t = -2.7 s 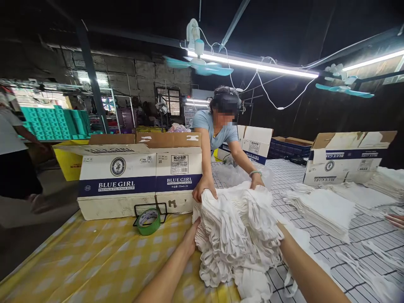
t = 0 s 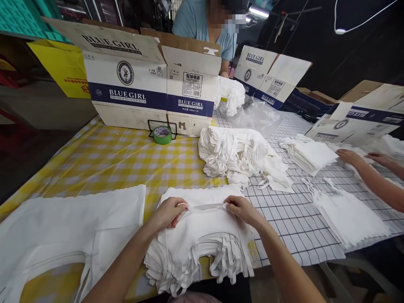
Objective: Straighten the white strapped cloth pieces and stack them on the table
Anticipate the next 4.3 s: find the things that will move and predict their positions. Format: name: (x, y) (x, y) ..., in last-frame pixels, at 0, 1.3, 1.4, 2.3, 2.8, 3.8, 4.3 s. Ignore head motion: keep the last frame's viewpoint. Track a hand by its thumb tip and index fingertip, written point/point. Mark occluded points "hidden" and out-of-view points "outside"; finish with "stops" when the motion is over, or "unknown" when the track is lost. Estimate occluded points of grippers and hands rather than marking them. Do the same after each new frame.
white strapped cloth piece: (202, 217) (201, 217) (203, 215) (203, 213) (211, 167) (203, 234) (204, 224)
left hand: (187, 204)/(188, 210) (167, 207)/(165, 205) (167, 201)/(164, 204) (168, 192)/(159, 199) (158, 162)/(154, 155) (145, 278)/(155, 276) (137, 250)/(141, 253)
right hand: (229, 206)/(226, 208) (243, 197)/(241, 194) (241, 192)/(240, 190) (239, 187)/(241, 191) (265, 163)/(262, 163) (265, 247)/(262, 246) (270, 233)/(267, 234)

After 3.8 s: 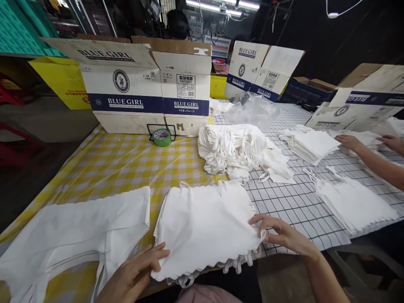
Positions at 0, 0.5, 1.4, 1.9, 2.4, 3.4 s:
white strapped cloth piece: (207, 229) (205, 220) outside outside outside (86, 243)
left hand: (154, 270)/(164, 268) (144, 244)/(148, 247) outside unknown
right hand: (265, 236)/(262, 235) (268, 221)/(266, 223) (124, 141)/(141, 146) (101, 162)/(128, 167) (70, 244)/(97, 237) (146, 201)/(145, 205)

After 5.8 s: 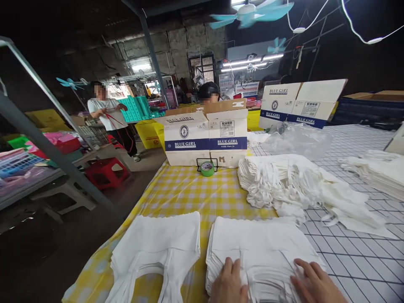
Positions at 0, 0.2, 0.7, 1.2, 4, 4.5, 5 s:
left hand: (243, 290)/(240, 260) (236, 279)/(239, 261) (242, 271)/(240, 252) (231, 248)/(237, 251) unknown
right hand: (295, 275)/(293, 262) (300, 273)/(295, 263) (299, 259)/(296, 252) (292, 247)/(285, 244) outside outside (322, 239)/(317, 240)

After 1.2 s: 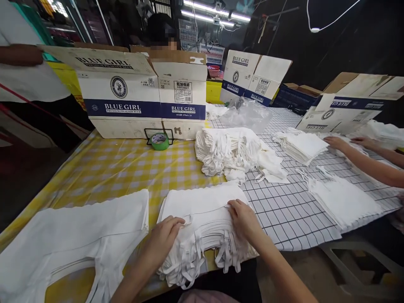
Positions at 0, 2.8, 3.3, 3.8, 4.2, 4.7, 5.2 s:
white strapped cloth piece: (203, 210) (204, 211) (205, 208) (204, 210) (202, 210) (205, 206) (207, 192)
right hand: (233, 207)/(227, 205) (272, 237)/(267, 245) (273, 235)/(267, 243) (253, 196)/(250, 197) (235, 185)/(236, 185) (236, 181)/(236, 184) (241, 170)/(241, 173)

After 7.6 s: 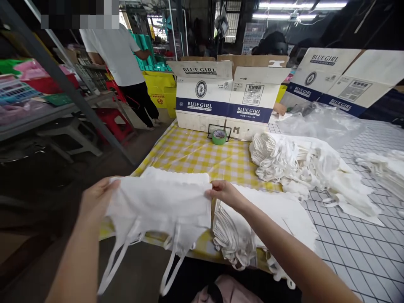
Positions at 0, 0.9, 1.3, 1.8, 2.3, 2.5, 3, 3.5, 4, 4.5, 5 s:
white strapped cloth piece: (161, 205) (174, 185) stops
white strapped cloth piece: (271, 215) (271, 215) (271, 215) (273, 205) (273, 203) (268, 201) (267, 202) (276, 210) (274, 215) (268, 211) (267, 207)
right hand: (207, 193)/(212, 199) (230, 179)/(230, 178) (298, 219)/(295, 218) (298, 222)/(290, 217) (297, 203)/(290, 204) (294, 201)/(287, 202) (295, 201)/(290, 203) (339, 237)/(329, 228) (357, 272)/(345, 258) (357, 267)/(346, 259) (350, 266)/(338, 252)

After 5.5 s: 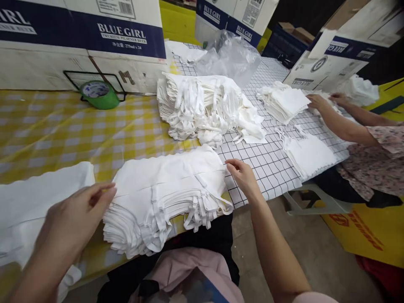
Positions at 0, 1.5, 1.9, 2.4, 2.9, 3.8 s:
white strapped cloth piece: (169, 178) (167, 178) (166, 177) (138, 141) (156, 204) (25, 245)
left hand: (114, 189)/(113, 187) (129, 164)/(126, 166) (123, 162)/(124, 159) outside/(15, 100) (78, 240)/(92, 233) unknown
right hand: (229, 165)/(225, 164) (205, 146)/(204, 150) (206, 145)/(204, 147) (231, 100)/(227, 116) (229, 179)/(224, 180) (195, 166)/(183, 169)

